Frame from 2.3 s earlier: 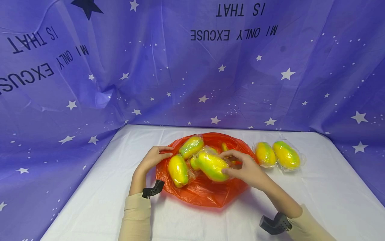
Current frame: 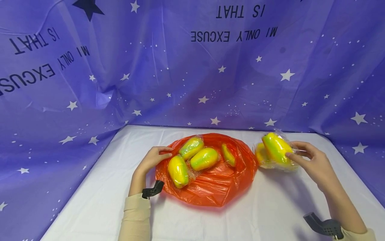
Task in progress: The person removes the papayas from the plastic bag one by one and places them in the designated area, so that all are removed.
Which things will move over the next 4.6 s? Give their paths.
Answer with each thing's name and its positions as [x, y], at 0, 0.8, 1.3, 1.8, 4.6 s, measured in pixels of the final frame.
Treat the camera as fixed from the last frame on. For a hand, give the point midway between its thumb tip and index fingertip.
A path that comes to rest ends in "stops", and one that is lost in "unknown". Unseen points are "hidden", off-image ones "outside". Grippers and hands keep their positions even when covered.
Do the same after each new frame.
plastic-wrapped yellow-green papaya: [279, 149] [299, 147] [312, 147] [320, 150] [306, 157]
right hand: [290, 150] [310, 148] [326, 148] [334, 151] [325, 156]

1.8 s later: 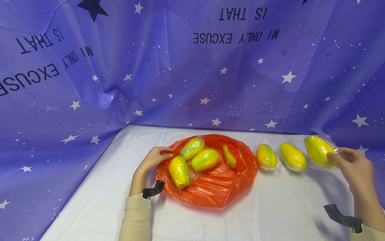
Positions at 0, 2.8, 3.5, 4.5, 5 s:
plastic-wrapped yellow-green papaya: [321, 151] [307, 159] stops
right hand: [335, 153] [326, 158] [317, 149] [272, 143] [245, 146]

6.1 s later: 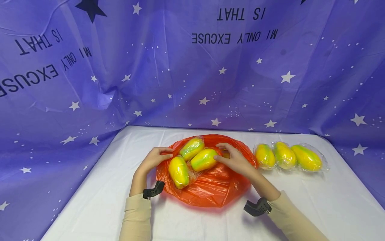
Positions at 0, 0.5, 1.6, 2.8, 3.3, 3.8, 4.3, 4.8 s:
plastic-wrapped yellow-green papaya: [205, 160] [204, 160] [202, 162] [204, 163] [207, 160] [217, 157] [227, 160] [240, 161]
right hand: [215, 152] [211, 153] [205, 157] [205, 159] [209, 156] [219, 153] [230, 156] [244, 158]

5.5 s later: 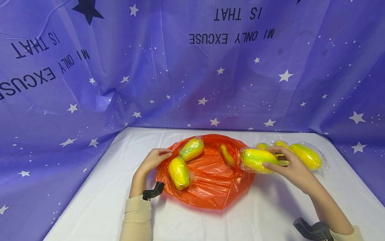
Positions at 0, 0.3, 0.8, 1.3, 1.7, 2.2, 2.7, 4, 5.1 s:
plastic-wrapped yellow-green papaya: [260, 161] [266, 164] [272, 170] [274, 176] [271, 180] stops
right hand: [266, 157] [271, 160] [277, 166] [278, 172] [273, 176] [272, 177] [270, 177] [269, 166] [226, 158]

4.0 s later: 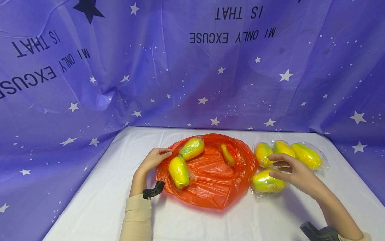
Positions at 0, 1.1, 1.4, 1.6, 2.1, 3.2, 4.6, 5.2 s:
plastic-wrapped yellow-green papaya: [179, 172] [179, 172] [179, 172] [179, 172] [179, 172] [179, 172] [182, 172] [190, 166]
right hand: [269, 166] [227, 157] [217, 156] [211, 156] [200, 155] [185, 162] [183, 164] [193, 159]

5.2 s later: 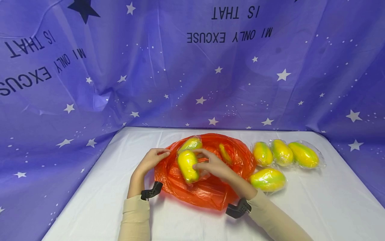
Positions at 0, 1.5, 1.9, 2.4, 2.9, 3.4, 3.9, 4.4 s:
plastic-wrapped yellow-green papaya: [188, 166] [214, 163] [224, 162] [236, 161] [246, 160] [258, 160] [269, 162] [283, 164]
right hand: [191, 160] [219, 157] [230, 156] [242, 154] [254, 154] [267, 154] [279, 157] [293, 160]

